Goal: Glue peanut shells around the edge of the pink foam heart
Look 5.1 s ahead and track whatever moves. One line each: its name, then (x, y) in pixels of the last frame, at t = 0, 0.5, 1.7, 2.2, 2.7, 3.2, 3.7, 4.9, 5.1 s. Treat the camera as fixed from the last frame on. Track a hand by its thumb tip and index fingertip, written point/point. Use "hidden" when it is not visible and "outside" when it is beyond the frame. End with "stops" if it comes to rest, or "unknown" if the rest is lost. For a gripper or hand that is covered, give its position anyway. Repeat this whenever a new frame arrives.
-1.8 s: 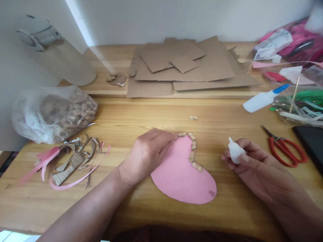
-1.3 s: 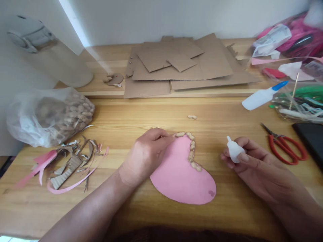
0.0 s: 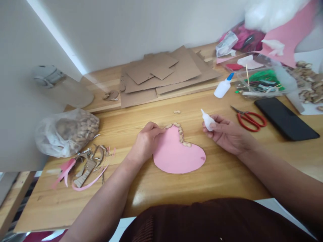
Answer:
pink foam heart: (176, 152) (176, 152) (176, 152) (176, 152) (176, 152) (176, 152) (176, 152) (170, 140) (169, 139)
small white glue bottle: (208, 121) (208, 121) (213, 121) (214, 121) (214, 120) (212, 118) (214, 119) (211, 176) (208, 152)
peanut shell half: (177, 112) (177, 112) (177, 112) (177, 112) (177, 112) (177, 111) (176, 113) (155, 136) (167, 143)
left hand: (162, 132)/(166, 132) (161, 131)/(165, 131) (158, 131)/(163, 130) (162, 130)/(164, 130) (164, 118)/(166, 117) (176, 111)/(178, 111) (173, 114)/(176, 111) (156, 138)/(156, 133) (170, 147)/(167, 140)
right hand: (209, 125)/(210, 120) (208, 126)/(210, 120) (213, 127)/(213, 119) (215, 125)/(214, 118) (214, 125)/(213, 117) (213, 123)/(211, 116) (214, 124)/(210, 116) (220, 182)/(204, 169) (216, 158)/(205, 147)

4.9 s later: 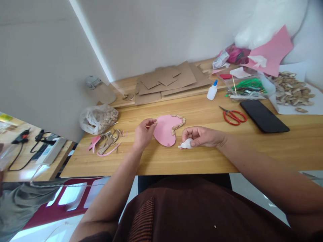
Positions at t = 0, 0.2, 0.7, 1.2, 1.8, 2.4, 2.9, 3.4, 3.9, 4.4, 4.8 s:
small white glue bottle: (187, 144) (188, 130) (189, 124) (190, 125) (190, 129) (195, 119) (187, 133) (174, 146) (176, 154) (174, 159) (175, 160)
peanut shell half: (155, 123) (162, 125) (161, 134) (165, 138) (159, 138) (155, 131) (159, 151) (156, 159) (155, 165) stops
left hand: (156, 124)/(156, 122) (163, 127)/(163, 125) (163, 135)/(163, 134) (167, 138)/(166, 137) (159, 139)/(159, 137) (159, 132)/(157, 130) (162, 149)/(163, 149) (159, 157)/(161, 155) (159, 161)/(161, 159) (160, 162)/(162, 162) (161, 164)/(162, 162)
right hand: (191, 146)/(184, 142) (191, 133)/(187, 128) (191, 127)/(189, 122) (190, 127)/(189, 123) (192, 130)/(188, 127) (196, 121)/(194, 117) (189, 133)/(186, 128) (175, 148)/(173, 141) (177, 157)/(173, 149) (178, 160)/(170, 157) (179, 162)/(172, 157)

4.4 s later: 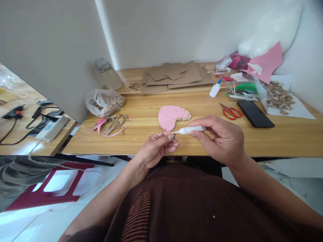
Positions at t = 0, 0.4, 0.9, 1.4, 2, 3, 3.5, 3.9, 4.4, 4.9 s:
left hand: (174, 136)/(173, 138) (175, 138)/(174, 138) (175, 138)/(175, 138) (175, 138)/(175, 139) (176, 139)/(176, 140) (177, 140)/(176, 141) stops

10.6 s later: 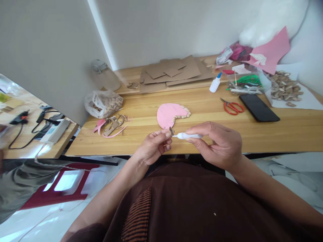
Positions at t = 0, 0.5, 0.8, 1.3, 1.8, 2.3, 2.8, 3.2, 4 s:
small white glue bottle: (188, 136) (188, 136) (189, 133) (204, 108) (192, 100) (197, 100) stops
peanut shell half: (172, 131) (171, 130) (170, 128) (171, 124) (161, 117) (160, 115) (161, 121) (162, 120) hidden
left hand: (172, 134)/(169, 136) (171, 133)/(169, 136) (171, 131)/(168, 133) (171, 126)/(169, 125) (164, 119)/(161, 119) (161, 116)/(160, 116) (160, 120)/(160, 120) stops
right hand: (191, 137)/(187, 135) (191, 137)/(186, 135) (192, 133)/(189, 131) (202, 111)/(203, 109) (189, 103)/(193, 100) (195, 104)/(196, 101) stops

